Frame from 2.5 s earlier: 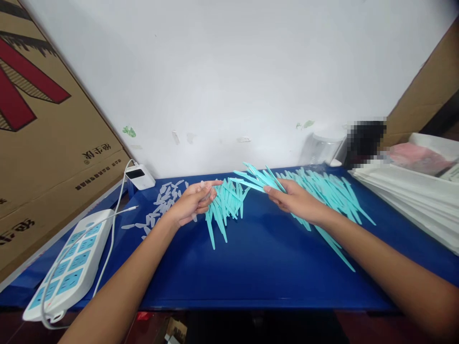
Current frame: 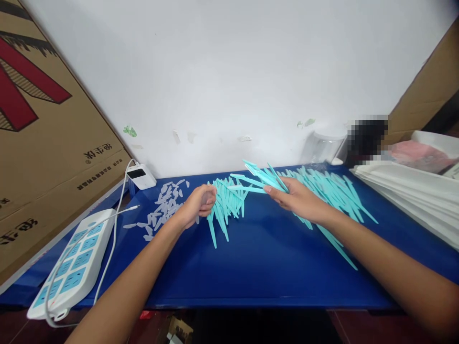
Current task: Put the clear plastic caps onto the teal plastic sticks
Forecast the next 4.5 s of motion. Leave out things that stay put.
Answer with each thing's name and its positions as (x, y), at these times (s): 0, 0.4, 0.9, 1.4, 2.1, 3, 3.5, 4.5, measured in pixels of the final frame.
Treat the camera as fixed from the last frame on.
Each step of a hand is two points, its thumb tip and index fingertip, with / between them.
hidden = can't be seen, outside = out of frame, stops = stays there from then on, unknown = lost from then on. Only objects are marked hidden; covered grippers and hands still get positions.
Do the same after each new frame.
bunch of teal plastic sticks: (265, 181) (263, 185) (261, 191) (258, 198) (260, 190) (259, 194) (257, 200) (258, 202)
clear plastic cap: (232, 187) (231, 195) (230, 208) (233, 225) (235, 209) (237, 223) (240, 233) (243, 239)
left hand: (217, 187)/(214, 195) (219, 185)/(218, 196) (225, 195)/(223, 205) (236, 206)/(232, 215) (219, 188)/(223, 188) (217, 188)/(227, 188) (224, 191)/(214, 200) (227, 197)/(219, 205)
right hand: (266, 188)/(276, 196) (262, 195)/(277, 201) (263, 202)/(280, 205) (259, 211)/(271, 214) (262, 202)/(275, 205) (263, 199)/(268, 208) (262, 210)/(263, 217) (264, 214)/(268, 219)

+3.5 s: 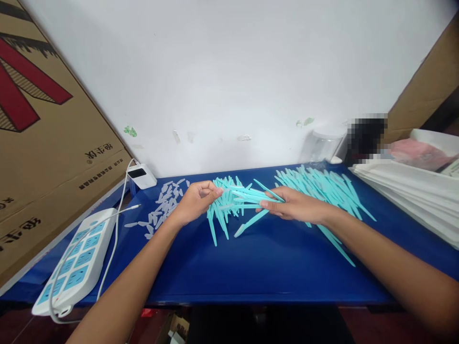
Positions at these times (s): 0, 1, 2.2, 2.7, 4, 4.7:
bunch of teal plastic sticks: (256, 199) (257, 200) (259, 195) (260, 193) (262, 192) (258, 199)
clear plastic cap: hidden hidden hidden hidden (206, 183) (220, 185)
left hand: (224, 190)/(214, 199) (226, 196)/(219, 204) (212, 175)/(214, 189) (217, 189)/(219, 180) (210, 186)/(206, 190) (219, 186)/(220, 185)
right hand: (261, 209)/(262, 215) (263, 212)/(267, 217) (259, 203)/(262, 211) (263, 199)/(265, 209) (264, 197)/(266, 207) (261, 207)/(261, 214)

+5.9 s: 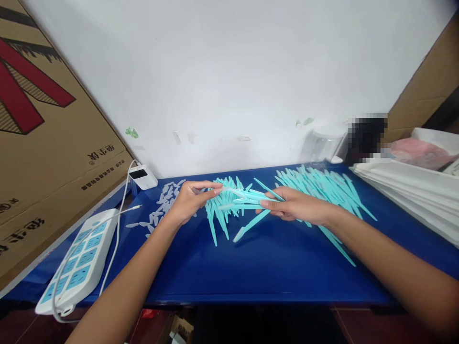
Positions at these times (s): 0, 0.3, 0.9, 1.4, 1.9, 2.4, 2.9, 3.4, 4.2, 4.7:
bunch of teal plastic sticks: (257, 200) (255, 202) (253, 202) (259, 194) (259, 191) (259, 190) (261, 188) (263, 186) (261, 186) (259, 194)
clear plastic cap: (239, 235) (237, 240) (234, 239) (234, 224) (234, 222) (234, 220) (234, 218) (236, 211) (234, 213) (236, 226)
clear plastic cap: (225, 188) (231, 195) hidden hidden hidden hidden hidden hidden hidden hidden
clear plastic cap: hidden hidden hidden hidden hidden hidden (199, 215) (205, 209) (202, 205) (212, 187)
left hand: (221, 192)/(222, 188) (227, 197)/(227, 191) (228, 193)/(229, 190) (211, 190)/(216, 183) (208, 190)/(215, 186) (209, 180)/(209, 183) (205, 197)/(191, 204) (205, 219)/(199, 220) (203, 207)/(197, 210) (215, 190)/(212, 193)
right hand: (260, 206)/(264, 215) (257, 207)/(265, 218) (256, 208)/(262, 217) (261, 195)/(267, 206) (261, 194)/(270, 206) (261, 193)/(263, 205) (263, 192)/(268, 203) (263, 189)/(270, 200) (264, 190)/(271, 201) (260, 199)/(261, 209)

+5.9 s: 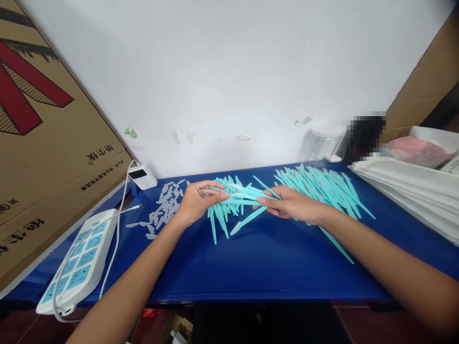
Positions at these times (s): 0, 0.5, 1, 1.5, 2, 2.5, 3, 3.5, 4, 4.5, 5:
clear plastic cap: (235, 229) (234, 235) (237, 235) (241, 240) (245, 241) (242, 236) (240, 235) (245, 241) stops
left hand: (229, 196)/(224, 191) (236, 200)/(220, 193) (224, 185)/(217, 191) (213, 188)/(216, 186) (223, 188)/(227, 193) (227, 196)/(235, 195) (229, 196)/(230, 203) (232, 197)/(238, 200) (236, 197)/(237, 193) (236, 197)/(235, 192) (237, 197)/(233, 194)
right hand: (257, 203)/(258, 211) (254, 206)/(256, 217) (256, 202)/(255, 213) (256, 199)/(274, 213) (258, 195)/(262, 204) (257, 194)/(267, 205) (256, 199)/(265, 201) (256, 199)/(265, 204) (255, 201)/(264, 204) (255, 201)/(264, 204) (254, 204)/(261, 206)

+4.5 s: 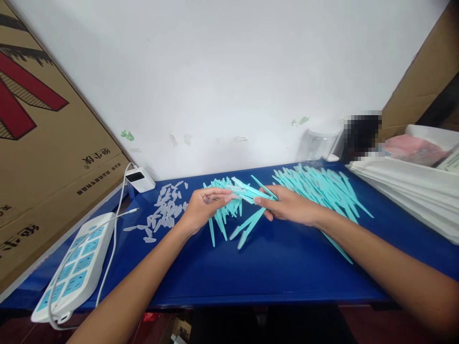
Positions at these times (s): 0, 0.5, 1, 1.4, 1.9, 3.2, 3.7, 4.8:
bunch of teal plastic sticks: (253, 196) (251, 198) (246, 199) (249, 196) (255, 194) (256, 198) (259, 204) (250, 219)
left hand: (233, 198)/(233, 194) (235, 199)/(230, 196) (240, 203)/(234, 203) (227, 191)/(226, 196) (212, 187)/(220, 188) (215, 191)/(221, 190) (216, 192)/(221, 190) (223, 188)/(224, 202)
right hand: (252, 203)/(261, 205) (251, 206)/(259, 207) (247, 206)/(251, 210) (250, 200)/(254, 206) (255, 194)/(262, 202) (254, 197)/(261, 205) (261, 189)/(272, 197) (258, 196)/(265, 206)

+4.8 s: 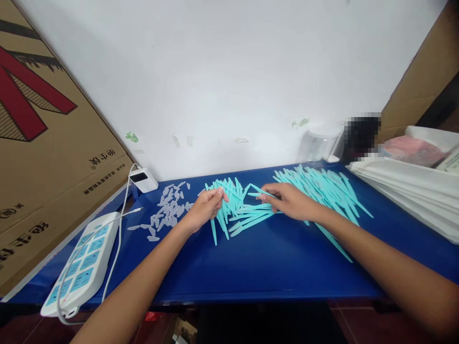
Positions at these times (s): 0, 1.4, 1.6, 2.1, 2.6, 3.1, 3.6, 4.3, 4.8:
teal plastic stick: (265, 193) (263, 193) (263, 194) (262, 196) (261, 198) (260, 201) (257, 199) (256, 203) (256, 207)
teal plastic stick: (261, 196) (258, 197) (257, 198) (257, 200) (257, 206) (257, 209) hidden hidden hidden
clear plastic cap: hidden hidden hidden (235, 198) (242, 204) (247, 208) hidden hidden hidden
left hand: (225, 188)/(226, 202) (237, 201)/(222, 205) (238, 203)/(234, 204) (234, 194)/(236, 198) (239, 200)/(239, 205) (248, 207)/(246, 213) (232, 196)/(237, 189) (235, 198)/(236, 196) (241, 205)/(240, 199)
right hand: (260, 196)/(267, 205) (256, 197)/(262, 202) (256, 199)/(262, 203) (255, 202)/(261, 205) (253, 204)/(261, 207) (250, 208)/(260, 207) (256, 195)/(258, 205) (254, 203)/(259, 221) (252, 209)/(258, 226)

